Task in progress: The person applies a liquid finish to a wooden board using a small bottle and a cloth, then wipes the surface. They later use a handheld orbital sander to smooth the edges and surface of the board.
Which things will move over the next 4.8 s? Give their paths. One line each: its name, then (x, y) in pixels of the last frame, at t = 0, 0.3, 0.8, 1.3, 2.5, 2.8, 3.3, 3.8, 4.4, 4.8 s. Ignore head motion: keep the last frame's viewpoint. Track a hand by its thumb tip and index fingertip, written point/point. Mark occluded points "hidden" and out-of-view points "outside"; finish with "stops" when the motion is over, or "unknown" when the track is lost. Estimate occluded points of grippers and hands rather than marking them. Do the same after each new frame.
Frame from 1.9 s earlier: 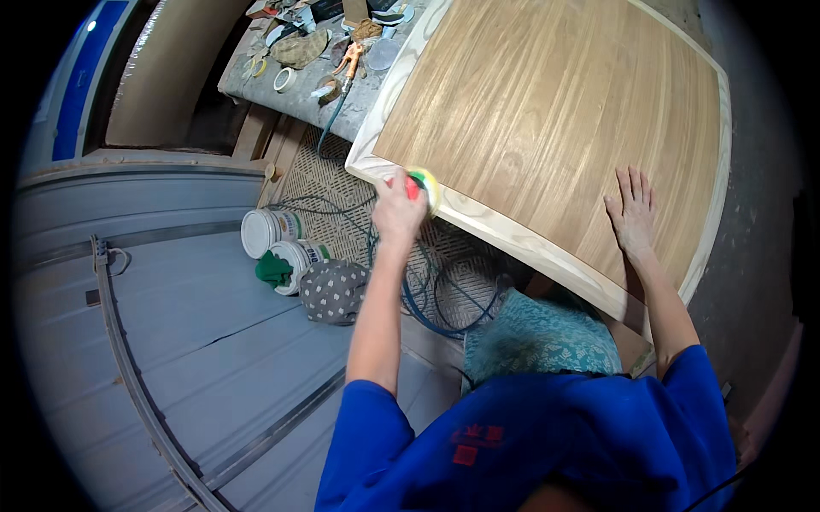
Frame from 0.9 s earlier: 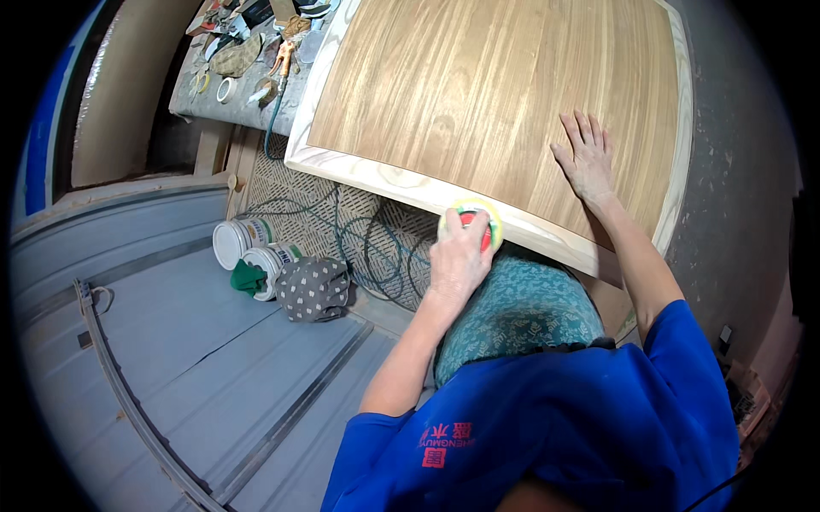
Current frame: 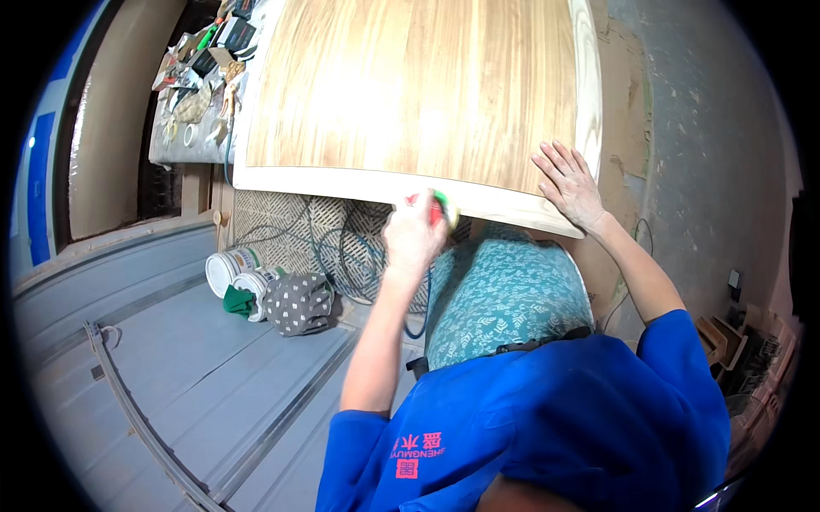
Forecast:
red and yellow orbital sander: (433, 211) (469, 213) (553, 233) (507, 224) (257, 191) (331, 197) (562, 242) (512, 218) (565, 246) (518, 306)
left hand: (442, 218)/(428, 193) (474, 225)/(463, 198) (552, 259)/(570, 240) (524, 239)/(525, 219) (254, 190)/(244, 198) (341, 200)/(314, 201) (578, 253)/(562, 244) (522, 222)/(499, 205) (588, 255)/(573, 235) (528, 303)/(504, 300)
right hand: (544, 184)/(536, 155) (558, 175)/(555, 146) (554, 173)/(549, 148) (566, 169)/(555, 150) (423, 203)/(395, 169) (428, 203)/(396, 170) (611, 238)/(597, 201) (630, 211)/(624, 186) (610, 229)/(596, 204) (564, 185)/(540, 169)

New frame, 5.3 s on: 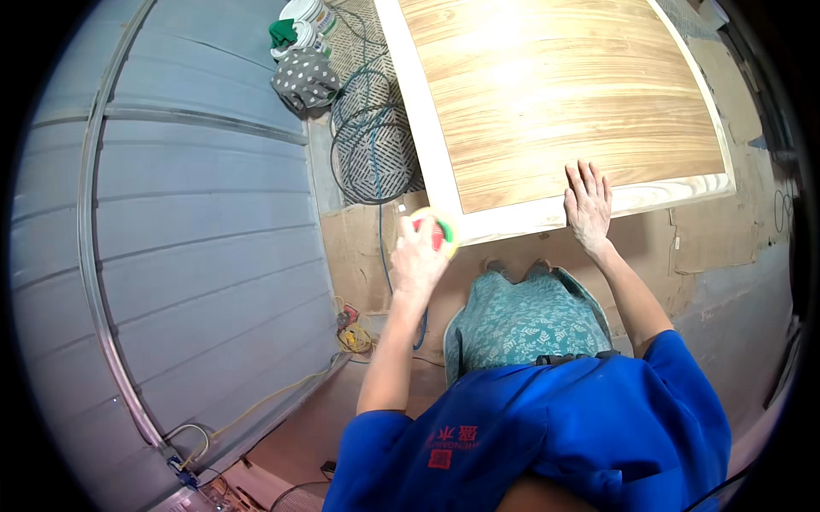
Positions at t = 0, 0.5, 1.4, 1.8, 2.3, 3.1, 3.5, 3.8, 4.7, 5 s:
red and yellow orbital sander: (433, 233) (441, 249) (452, 253) (396, 261) (469, 239) (381, 254) (520, 226) (439, 254) (682, 197) (703, 197)
left hand: (445, 243)/(434, 220) (450, 259)/(440, 235) (463, 261)/(447, 241) (404, 262)/(382, 249) (487, 243)/(461, 226) (391, 248)/(366, 243) (538, 235)/(521, 213) (448, 255)/(424, 241) (689, 210)/(685, 190) (707, 213)/(708, 189)
right hand: (570, 190)/(570, 166) (561, 204)/(560, 177) (601, 123)/(598, 94) (596, 121)/(594, 92) (638, 130)/(630, 102) (651, 127)/(647, 101) (658, 126)/(654, 100) (651, 131)/(648, 104) (680, 134)/(675, 108) (673, 135)/(664, 107)

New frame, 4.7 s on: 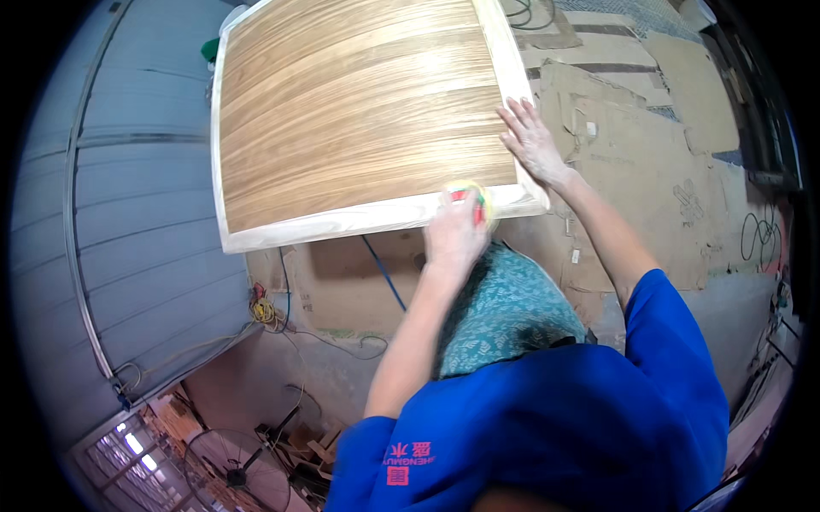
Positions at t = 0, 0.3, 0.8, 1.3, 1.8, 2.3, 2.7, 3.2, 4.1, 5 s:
red and yellow orbital sander: (469, 205) (503, 205) (512, 206) (496, 207) (307, 225) (241, 251) (312, 233) (512, 211) (320, 235) (249, 255)
left hand: (481, 219)/(474, 198) (511, 223)/(511, 195) (518, 223)/(520, 198) (509, 229)/(508, 200) (314, 224)/(296, 212) (241, 250)/(228, 253) (323, 232)/(301, 227) (537, 221)/(523, 201) (332, 234)/(310, 231) (248, 254)/(243, 258)
right hand: (504, 137)/(501, 109) (489, 139)/(485, 110) (485, 140)/(480, 108) (497, 139)/(492, 109) (516, 154)/(511, 123) (420, 222)/(401, 183) (427, 222)/(403, 189) (570, 155)/(562, 137) (418, 223)/(384, 199) (333, 234)/(303, 213)

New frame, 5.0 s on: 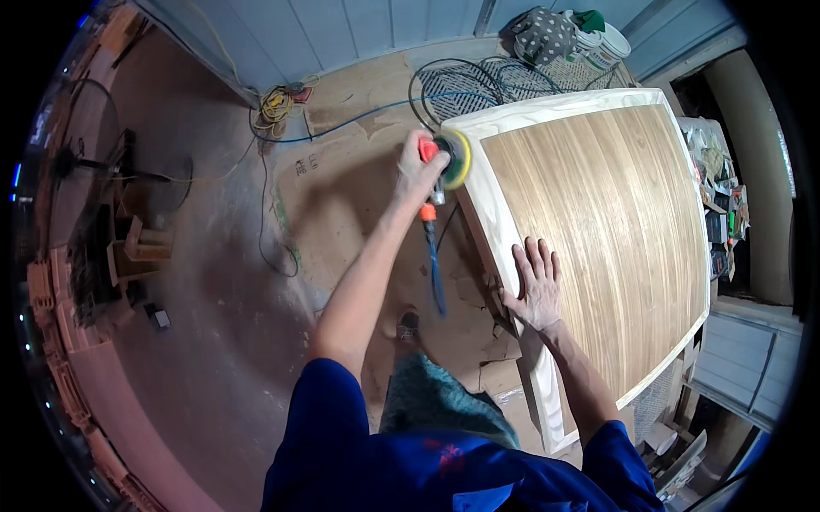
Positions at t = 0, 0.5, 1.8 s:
red and yellow orbital sander: (442, 156) (513, 332) (495, 255)
left hand: (447, 157)/(431, 140) (515, 339)/(505, 320) (495, 264)/(497, 239)
right hand: (501, 291)/(519, 246) (533, 394)/(550, 366) (518, 380)/(529, 360)

